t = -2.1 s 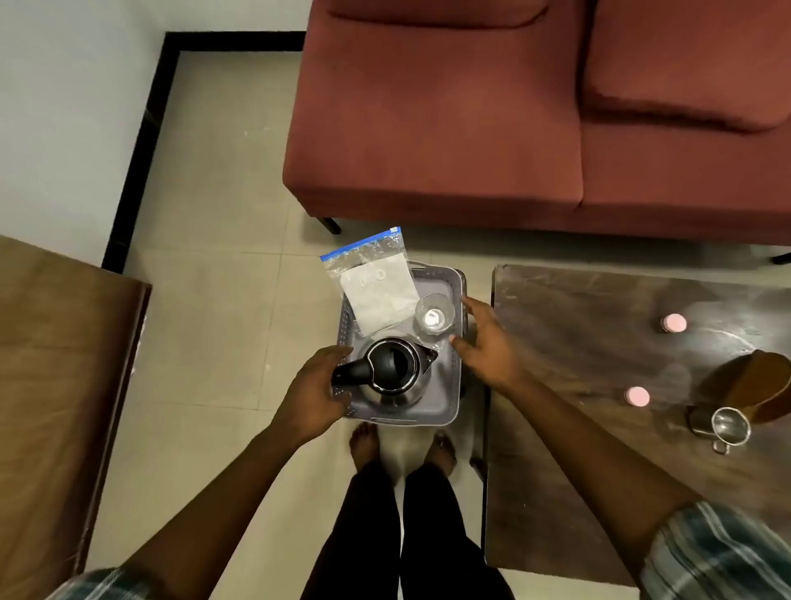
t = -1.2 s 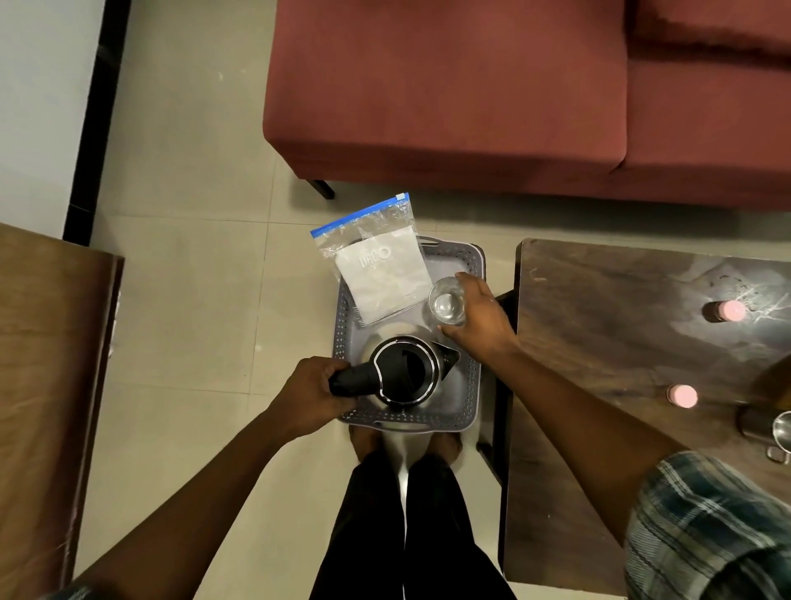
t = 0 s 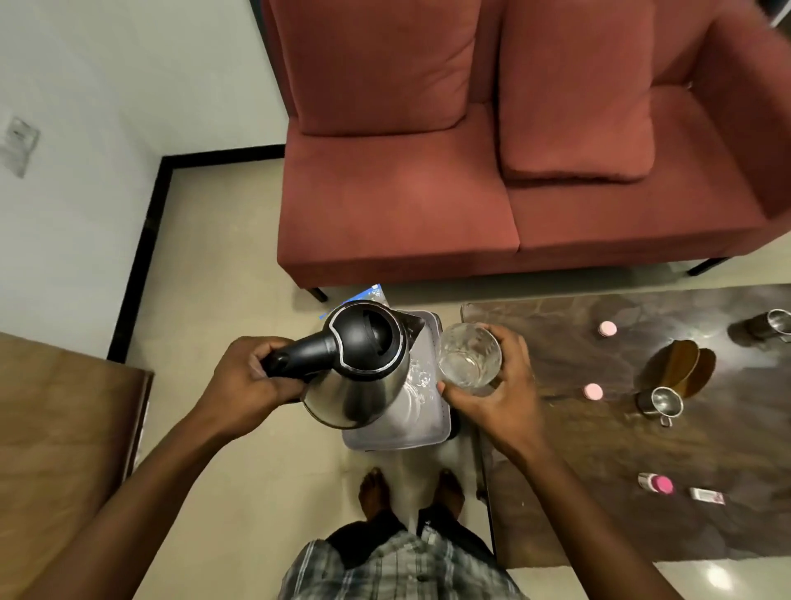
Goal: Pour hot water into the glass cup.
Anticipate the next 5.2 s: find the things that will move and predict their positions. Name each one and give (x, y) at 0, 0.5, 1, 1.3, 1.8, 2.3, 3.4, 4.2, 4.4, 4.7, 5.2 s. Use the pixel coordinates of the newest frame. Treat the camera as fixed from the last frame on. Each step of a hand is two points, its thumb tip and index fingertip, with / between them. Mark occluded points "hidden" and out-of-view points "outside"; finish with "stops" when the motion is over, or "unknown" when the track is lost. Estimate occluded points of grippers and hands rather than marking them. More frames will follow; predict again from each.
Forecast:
steel kettle with black handle: (357, 366) (310, 335) (270, 305) (257, 307) (229, 317) (225, 311) (197, 291) (174, 272) (175, 265) (170, 256) (170, 253)
clear glass cup: (468, 356) (447, 316) (420, 303) (416, 305) (416, 318) (423, 323) (426, 314) (417, 298) (416, 294) (415, 290) (410, 280)
left hand: (302, 394)/(309, 370) (249, 330)/(249, 314) (214, 274)/(208, 261) (201, 272)/(188, 254) (183, 277)/(188, 252) (188, 260)/(197, 223) (169, 227)/(192, 186) (143, 202)/(142, 153) (142, 191)/(151, 144) (137, 181)/(162, 141) (134, 176)/(127, 121)
right hand: (441, 389)/(475, 329) (418, 349)/(457, 279) (392, 338)/(429, 262) (386, 340)/(422, 262) (387, 357)/(422, 276) (390, 361)/(429, 278) (390, 352)/(438, 267) (379, 338)/(432, 247) (379, 334)/(433, 242) (379, 330)/(432, 239) (375, 322)/(427, 228)

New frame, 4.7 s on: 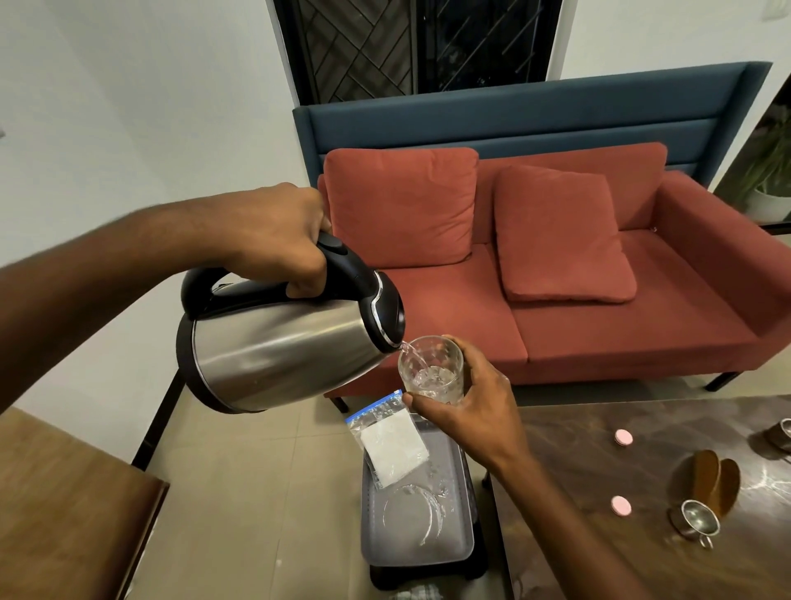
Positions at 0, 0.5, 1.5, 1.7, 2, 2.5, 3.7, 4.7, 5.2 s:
left hand: (299, 296)/(309, 279) (297, 294)/(291, 270) (291, 288)/(291, 265) (293, 289)/(290, 266) (293, 291)/(285, 267) (295, 296)/(298, 274) (298, 294)/(297, 271) (300, 298)/(302, 279) (298, 300)/(288, 279)

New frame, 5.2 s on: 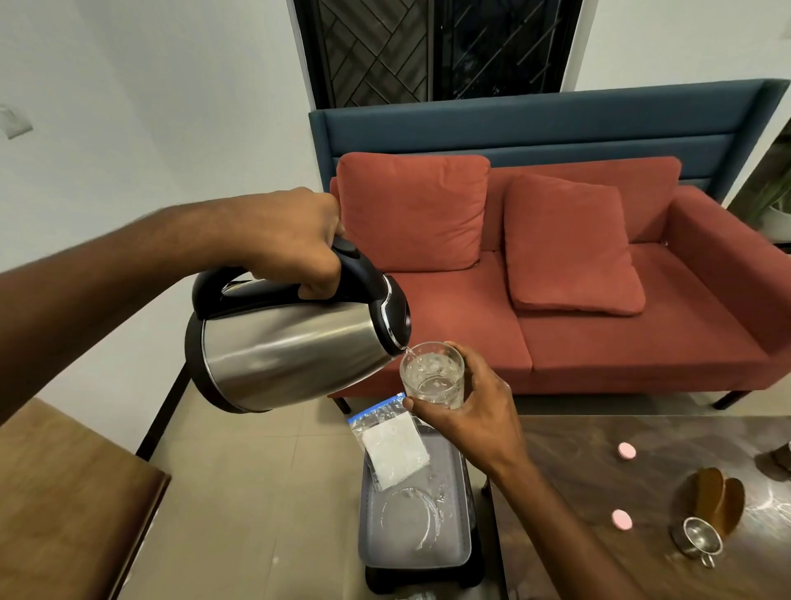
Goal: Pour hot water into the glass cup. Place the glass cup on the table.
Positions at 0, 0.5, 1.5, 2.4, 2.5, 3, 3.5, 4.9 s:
steel kettle with black handle: (297, 339) (301, 358) (390, 460) (416, 509) (416, 509) (416, 511) (407, 510) (407, 510)
clear glass cup: (433, 375) (435, 378) (469, 427) (486, 480) (485, 484) (480, 481) (485, 481) outside
left hand: (311, 296)/(302, 276) (302, 318)/(302, 306) (352, 472)/(350, 465) (395, 527)/(395, 524) (392, 527)/(392, 521) (388, 533)/(387, 525) (417, 525)/(407, 485) outside
right hand: (408, 405)/(441, 345) (406, 405)/(443, 349) (441, 449)/(477, 400) (462, 496)/(493, 452) (461, 500)/(492, 456) (456, 497)/(486, 453) (462, 502)/(491, 449) outside

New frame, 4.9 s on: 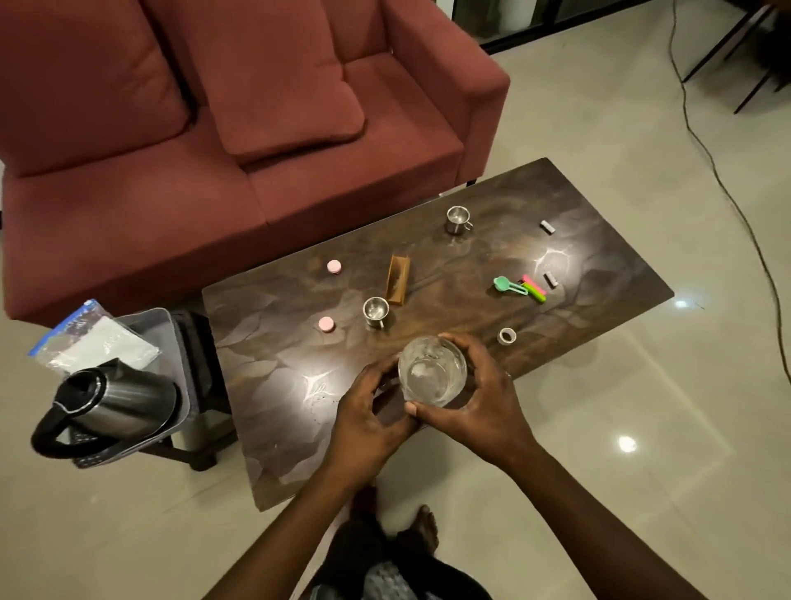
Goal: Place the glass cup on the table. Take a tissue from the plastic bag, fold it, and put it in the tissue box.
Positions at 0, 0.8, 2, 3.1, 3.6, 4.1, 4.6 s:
clear glass cup: (431, 372) (459, 290) (428, 296) stops
left hand: (432, 404)/(404, 350) (449, 307)/(438, 275) (426, 312)/(409, 293) (421, 302)/(400, 289) (275, 444)/(251, 425) outside/(27, 588) outside
right hand: (404, 408)/(436, 334) (448, 302)/(463, 257) (423, 302)/(426, 272) (428, 285)/(419, 268) (306, 421)/(293, 405) (100, 535)/(77, 529) (8, 443)/outside

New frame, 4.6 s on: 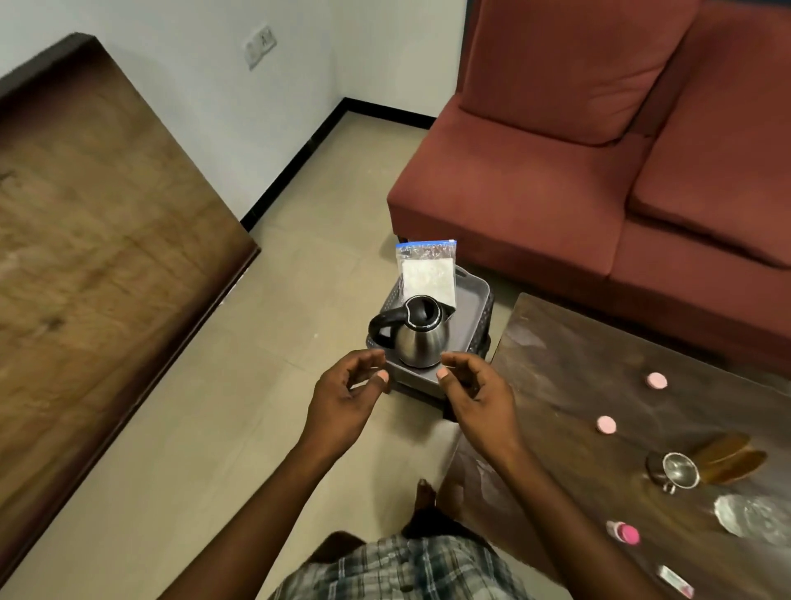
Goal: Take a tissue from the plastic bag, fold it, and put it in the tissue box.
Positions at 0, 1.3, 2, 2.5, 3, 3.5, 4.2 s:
clear plastic bag with blue zipper: (428, 273) (427, 282) (427, 292) (441, 268) (462, 269) (468, 353) (484, 371)
left hand: (379, 375)/(381, 356) (398, 245)/(400, 240) (401, 243)/(404, 236) (421, 211)/(430, 195) (456, 200)/(467, 194) (474, 297)/(484, 289) (384, 317)/(397, 314)
right hand: (442, 370)/(442, 355) (442, 236)/(451, 228) (445, 251)/(442, 248) (456, 224)/(456, 217) (467, 211)/(468, 196) (497, 304)/(490, 288) (564, 354)/(556, 337)

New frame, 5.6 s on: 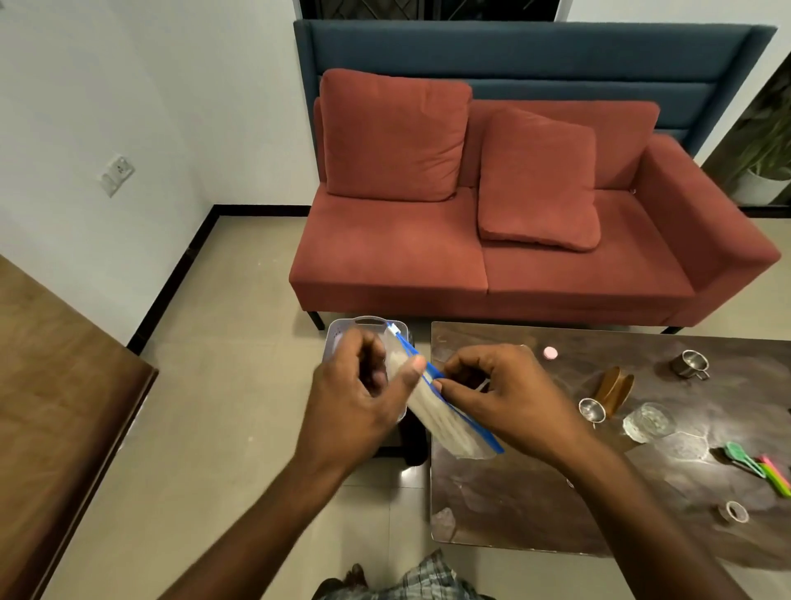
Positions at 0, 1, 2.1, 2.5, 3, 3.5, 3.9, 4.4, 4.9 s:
clear plastic bag with blue zipper: (442, 398) (445, 422) (426, 413) (430, 426) (427, 429) (429, 433) (438, 432) (488, 466) (507, 456)
white paper tissue: hidden hidden hidden (420, 388) (442, 396) (475, 360) (540, 353) (592, 367) (596, 376)
left hand: (419, 360)/(383, 360) (430, 380)/(419, 373) (411, 390)/(396, 381) (408, 389)/(388, 386) (405, 381)/(392, 375) (400, 382)/(389, 377) (427, 389)/(419, 384) (468, 440)/(464, 433) (485, 434)/(485, 429)
right hand: (436, 381)/(436, 385) (460, 388)/(438, 383) (420, 397)/(418, 387) (419, 386)/(422, 386) (439, 383)/(444, 387) (494, 336)/(509, 345) (571, 332)/(576, 340) (608, 352)/(607, 356) (605, 369)/(612, 366)

